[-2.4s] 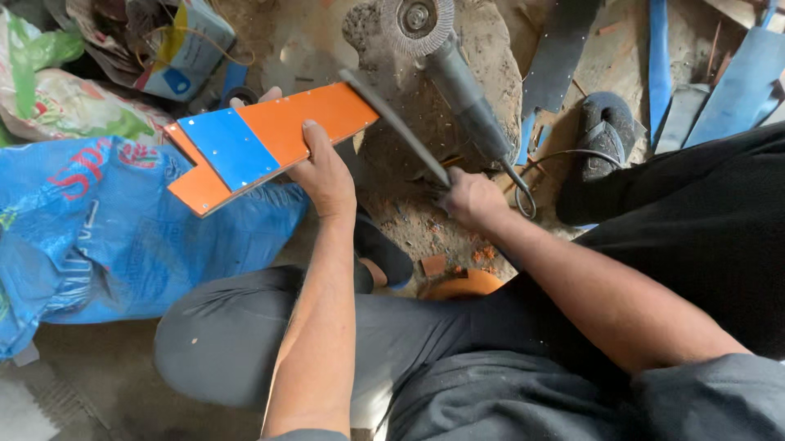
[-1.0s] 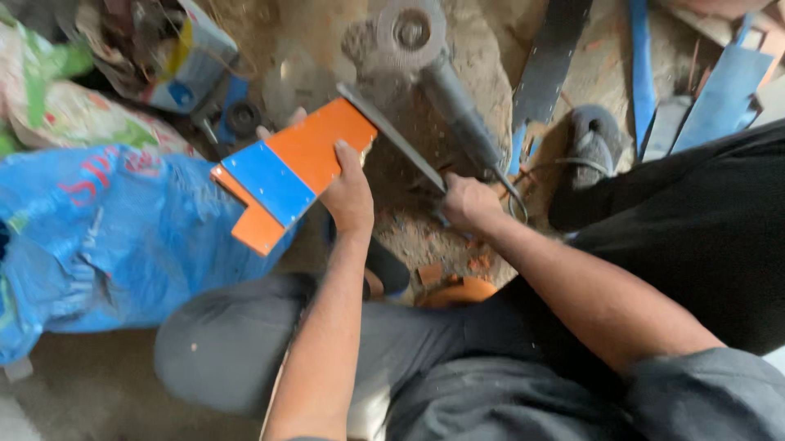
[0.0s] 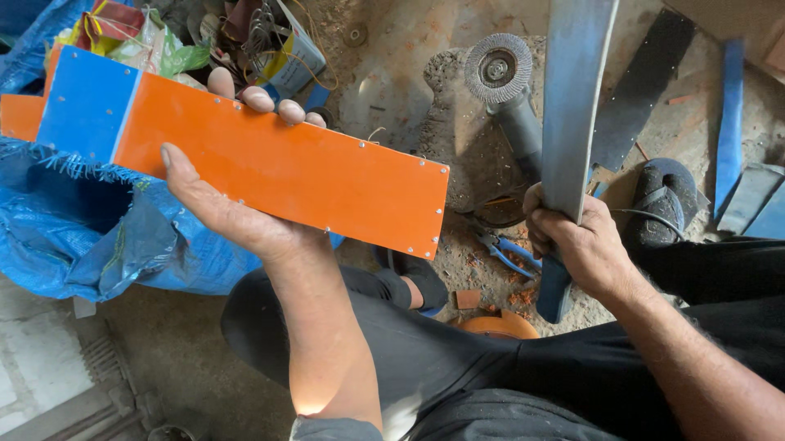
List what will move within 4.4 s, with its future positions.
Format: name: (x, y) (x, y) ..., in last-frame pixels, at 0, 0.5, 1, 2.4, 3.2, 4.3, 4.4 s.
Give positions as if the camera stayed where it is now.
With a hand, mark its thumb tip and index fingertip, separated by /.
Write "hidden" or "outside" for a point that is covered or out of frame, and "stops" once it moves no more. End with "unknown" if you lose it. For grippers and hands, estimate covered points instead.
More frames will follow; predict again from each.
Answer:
orange, blue and black knife sheath: (233, 153) (209, 146) (345, 83) (378, 100) (385, 97) (307, 50) (302, 46)
machete with blue handle: (570, 135) (531, 141) (468, 175) (468, 185) (464, 174) (576, 121) (581, 121)
left hand: (167, 150)/(230, 99) (176, 154)/(218, 86) (312, 78)/(348, 72) (336, 81)/(369, 75) (344, 81)/(363, 72) (226, 30)/outside (208, 22)/outside
right hand: (536, 214)/(527, 212) (513, 220)/(499, 218) (497, 218)/(506, 217) (497, 222)/(502, 219) (499, 220)/(506, 217) (532, 186)/(526, 203) (536, 187)/(526, 199)

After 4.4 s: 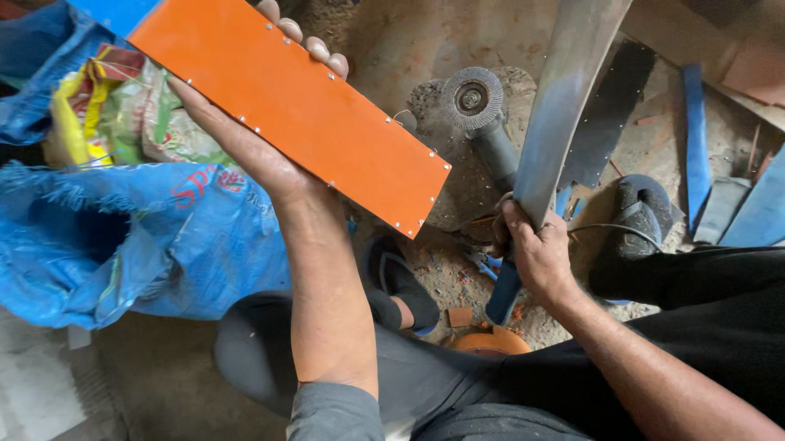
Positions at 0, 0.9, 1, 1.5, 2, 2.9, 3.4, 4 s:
orange, blue and black knife sheath: (260, 88) (272, 137) (280, 144) (273, 176) (249, 202) (248, 220) (249, 204) (270, 193)
machete with blue handle: (547, 141) (508, 160) (502, 168) (546, 181) (526, 153) (507, 157) (513, 157) (492, 148)
left hand: (167, 73)/(260, 15) (199, 152)/(319, 98) (208, 171)/(330, 102) (163, 193)/(173, 99) (102, 240)/(187, 108) (112, 250)/(244, 151) (118, 219)/(226, 138) (150, 177)/(245, 112)
right hand: (508, 206)/(501, 218) (461, 240)/(456, 217) (457, 246)/(452, 223) (457, 251)/(463, 229) (486, 228)/(474, 222) (483, 220)/(467, 226) (487, 226)/(474, 232) (477, 217)/(464, 230)

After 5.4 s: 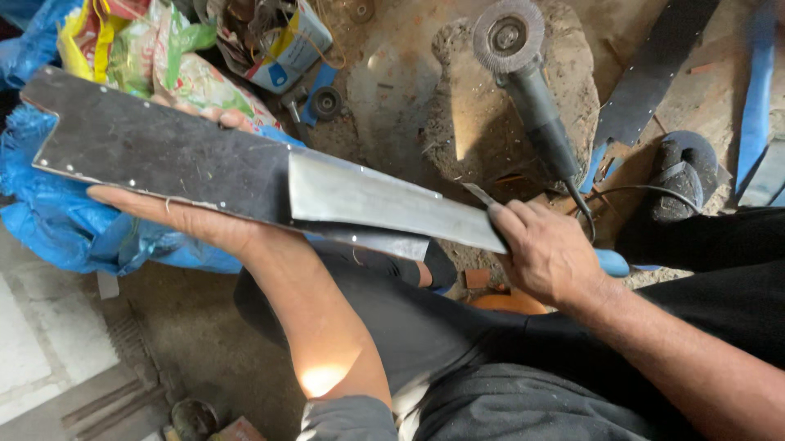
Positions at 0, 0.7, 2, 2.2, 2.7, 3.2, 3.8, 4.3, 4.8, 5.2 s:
orange, blue and black knife sheath: (221, 172) (268, 180) (292, 153) (298, 146) (268, 148) (214, 145) (248, 149) (268, 151) (329, 149) (344, 158)
machete with blue handle: (442, 220) (526, 150) (454, 224) (454, 226) (427, 223) (369, 140) (351, 101) (360, 113) stops
angle grinder: (532, 96) (532, 96) (532, 96) (532, 96) (532, 96) (532, 96) (532, 96) (442, 141) (484, 147) (520, 59)
left hand: (95, 195)/(148, 102) (138, 172)/(209, 103) (258, 127)/(238, 103) (251, 130)/(242, 102) (233, 138)/(231, 127) (195, 153)/(187, 136) (199, 157)/(199, 127) (233, 154)/(220, 122) (295, 140)/(295, 124) (305, 151)/(281, 88)
right hand: (500, 257)/(491, 212) (516, 201)/(518, 221) (486, 228)/(479, 222) (490, 230)/(482, 223) (485, 234)/(480, 221) (424, 177)/(431, 170) (381, 159)/(381, 144) (502, 142)/(505, 130) (511, 142)/(515, 132) (566, 56)/(578, 9)

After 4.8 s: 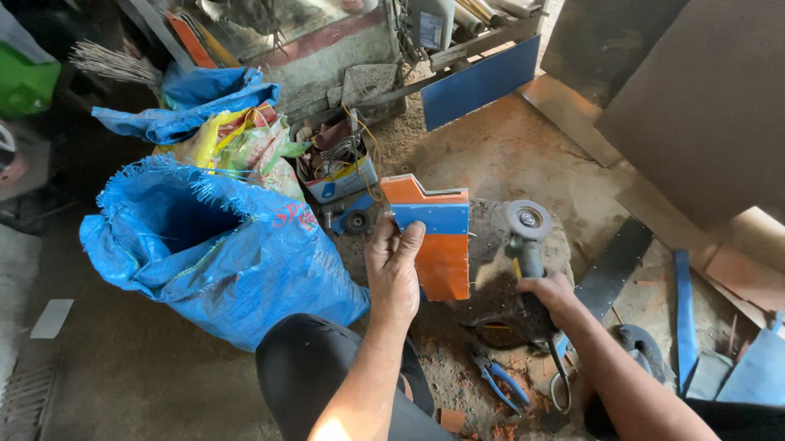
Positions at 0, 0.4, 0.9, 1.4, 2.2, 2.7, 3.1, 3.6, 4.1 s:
orange, blue and black knife sheath: (434, 239) (445, 247) (541, 313) (568, 334) (487, 255) (500, 236) (503, 244) (501, 252) (498, 256)
angle grinder: (532, 267) (597, 209) (636, 247) (636, 258) (668, 271) (658, 280) (646, 284) (641, 281) (637, 279)
left hand: (416, 227)/(415, 218) (428, 234)/(416, 196) (566, 358)/(536, 252) (595, 390)/(562, 273) (513, 243)/(527, 217) (500, 257)/(524, 225) (500, 261)/(529, 231) (498, 268)/(527, 237) (497, 268)/(527, 241)
right hand: (520, 284)/(521, 278) (580, 230)/(585, 208) (628, 244)/(613, 234) (641, 257)/(592, 235) (618, 284)/(665, 235) (602, 322)/(644, 257) (593, 331)/(636, 264) (591, 328)/(635, 264) (587, 328)/(630, 264)

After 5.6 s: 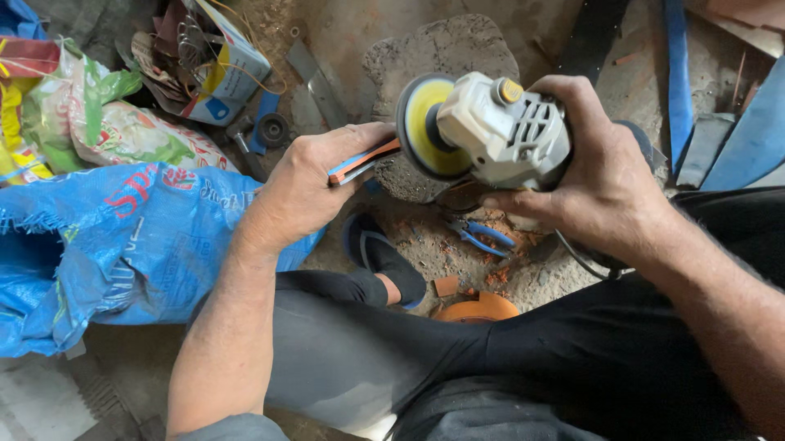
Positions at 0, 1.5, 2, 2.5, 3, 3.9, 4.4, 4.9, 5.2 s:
orange, blue and black knife sheath: (365, 162) (371, 158) (366, 160) (368, 165) (368, 163) (367, 151) (368, 182) (368, 175) (364, 170)
angle grinder: (515, 141) (535, 127) (525, 140) (518, 144) (516, 150) (545, 129) (570, 141) (562, 148) (558, 150)
left hand: (365, 173)/(390, 125) (373, 176)/(391, 127) (373, 176)/(392, 123) (374, 179)/(397, 131) (373, 176)/(394, 129) (378, 179)/(393, 125) (356, 150)/(373, 114) (354, 159)/(365, 100) (348, 159)/(361, 95)
right hand: (491, 206)/(529, 93) (505, 191)/(552, 86) (503, 203)/(545, 95) (496, 207)/(534, 96) (504, 209)/(539, 100) (517, 185)/(570, 82) (522, 172)/(582, 81) (517, 176)/(577, 85) (515, 178)/(572, 92)

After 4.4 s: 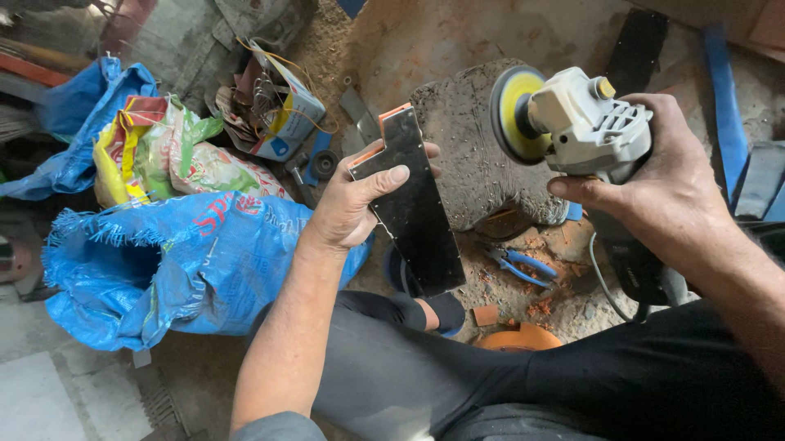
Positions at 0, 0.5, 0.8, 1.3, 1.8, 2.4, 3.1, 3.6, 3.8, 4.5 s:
orange, blue and black knife sheath: (411, 202) (412, 196) (408, 191) (399, 181) (279, 156) (253, 165) (219, 161) (233, 177) (241, 184) (226, 159)
angle grinder: (601, 165) (594, 172) (591, 174) (596, 168) (588, 148) (510, 131) (535, 105) (536, 118) (531, 121) (378, 155)
left hand: (402, 174)/(418, 143) (400, 182)/(411, 131) (395, 181)/(408, 127) (378, 176)/(381, 105) (268, 156)/(243, 101) (244, 153)/(208, 110) (229, 163)/(196, 131) (236, 178)/(197, 133) (239, 181)/(200, 131) (274, 181)/(238, 140)
right hand: (555, 194)/(613, 111) (551, 198)/(608, 115) (549, 200)/(604, 121) (569, 187)/(601, 114) (578, 143)/(566, 107) (513, 127)/(512, 133) (529, 148)/(560, 120) (523, 160)/(564, 119) (520, 152)/(563, 124) (282, 161)/(289, 122)

